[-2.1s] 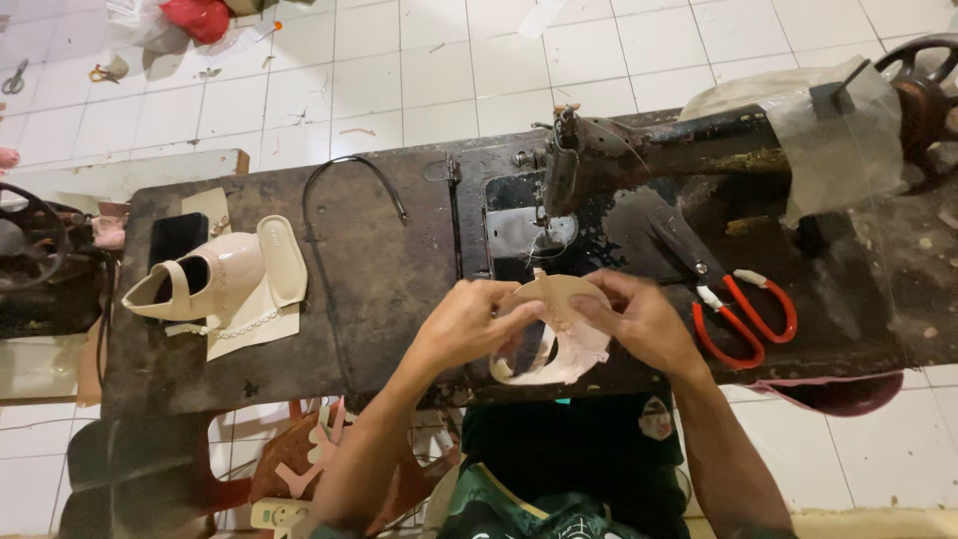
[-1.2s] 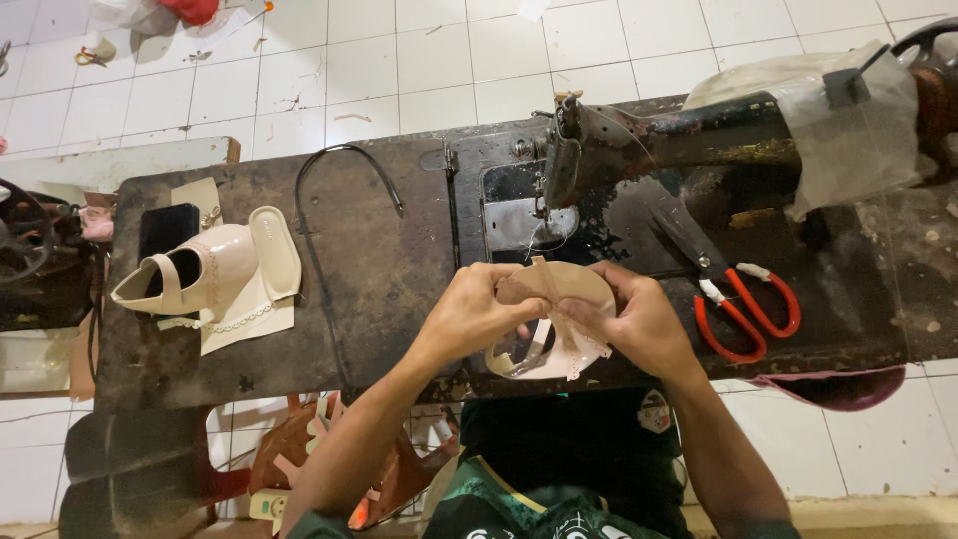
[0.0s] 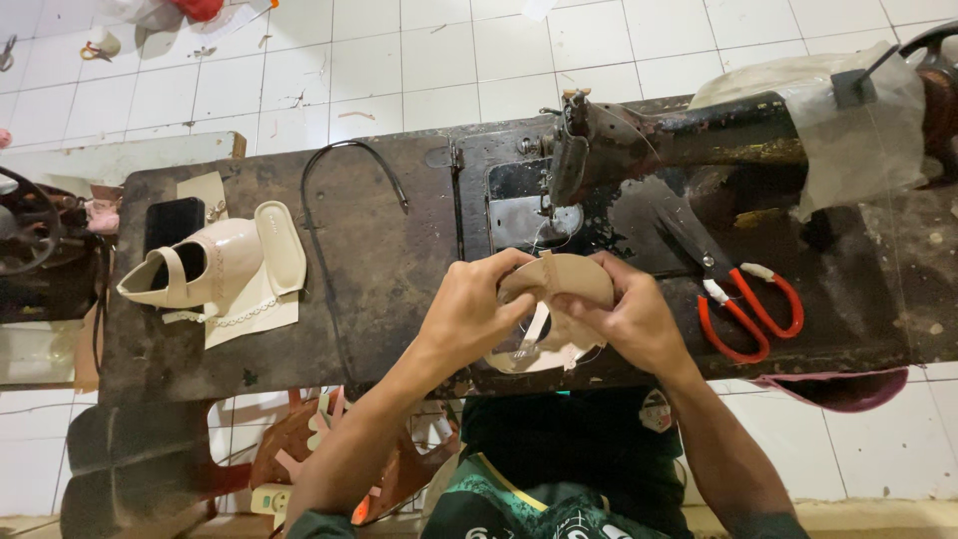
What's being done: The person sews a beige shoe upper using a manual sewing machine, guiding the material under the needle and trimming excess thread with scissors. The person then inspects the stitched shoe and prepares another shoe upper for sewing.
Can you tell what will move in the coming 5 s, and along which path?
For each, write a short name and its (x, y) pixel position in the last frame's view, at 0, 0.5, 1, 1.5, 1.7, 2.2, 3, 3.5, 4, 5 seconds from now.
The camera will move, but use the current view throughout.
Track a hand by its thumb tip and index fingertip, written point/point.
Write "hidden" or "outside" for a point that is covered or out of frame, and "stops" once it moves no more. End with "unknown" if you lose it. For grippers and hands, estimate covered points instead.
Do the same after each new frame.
beige shoe upper with loose strap: (551, 310) (554, 297) (546, 271) (543, 282) (545, 273) (555, 260) (561, 262) (559, 263) (557, 261) (549, 258)
left hand: (536, 293)/(537, 262) (524, 403)/(547, 318) (534, 319)/(544, 270) (513, 323)/(535, 280) (519, 314)/(533, 275) (533, 297)/(541, 257) (536, 299)/(542, 258) (533, 301)/(541, 262) (531, 302)/(545, 255) (541, 313)/(548, 258)
right hand: (565, 306)/(568, 283) (573, 305)/(574, 275) (560, 263)/(576, 237) (562, 226)/(575, 224) (571, 220)/(581, 216) (597, 206)/(612, 220) (589, 192)/(586, 173) (570, 195)/(567, 174) (573, 215)/(576, 207) (583, 206)/(577, 199)

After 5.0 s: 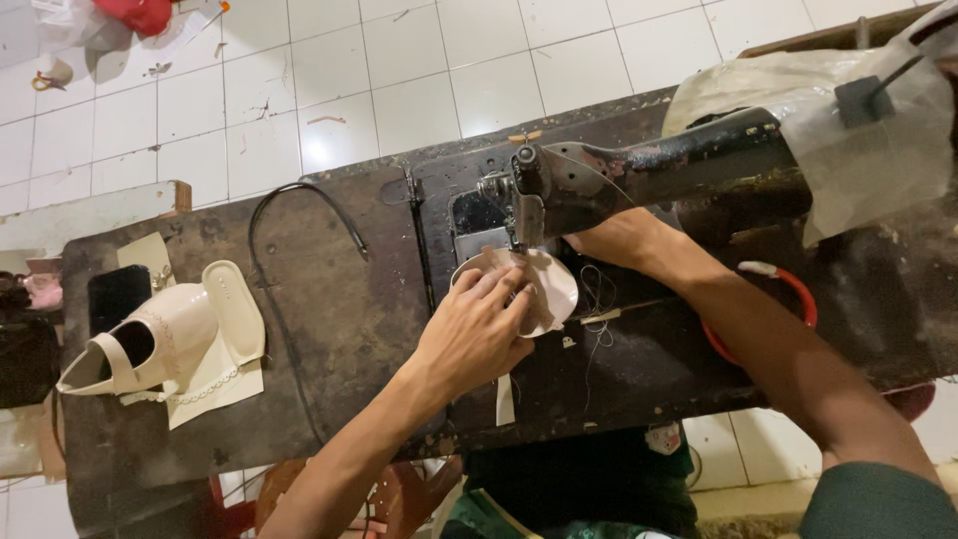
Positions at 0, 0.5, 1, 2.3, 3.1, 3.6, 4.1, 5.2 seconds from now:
beige shoe upper with loose strap: (528, 287) (530, 286) (529, 284) (525, 280) (521, 280) (521, 282) (522, 272) (521, 259)
left hand: (526, 349)/(526, 288) (526, 346)/(525, 287) (527, 345)/(525, 285) (533, 326)/(543, 300) (540, 336)/(543, 304) (548, 341)/(552, 304) (551, 328)/(553, 296) (534, 309)/(536, 281)
right hand: (562, 220)/(555, 213) (554, 205)/(546, 185) (543, 209)/(538, 181) (549, 201)/(544, 172) (539, 223)/(539, 202) (540, 235)/(535, 224) (549, 226)/(546, 193) (549, 225)/(552, 205)

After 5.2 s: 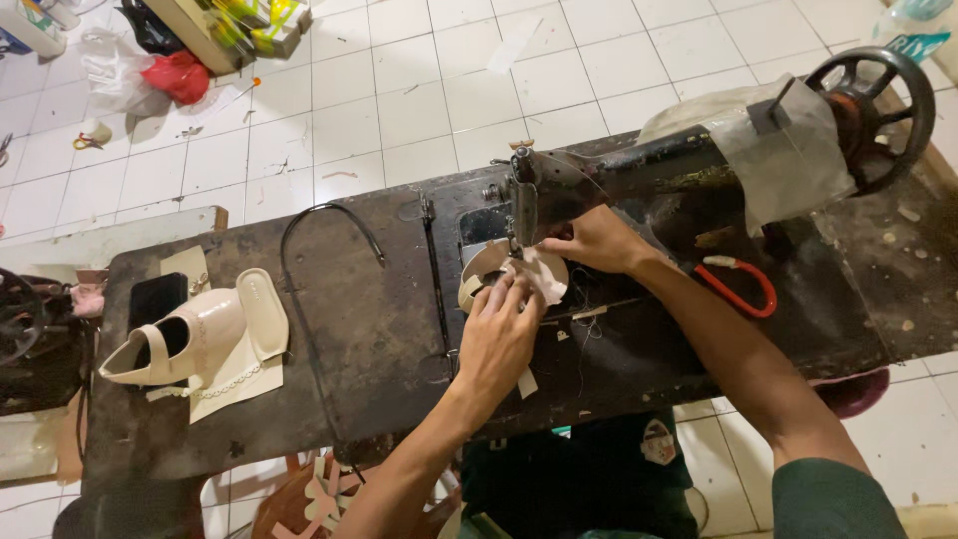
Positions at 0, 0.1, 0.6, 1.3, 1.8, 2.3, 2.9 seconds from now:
right hand: (542, 245)/(544, 230) (544, 247)/(551, 235) (544, 250)/(543, 223) (544, 248)/(548, 223) (543, 247)/(569, 248) (543, 243)/(569, 249) (542, 244)/(564, 242)

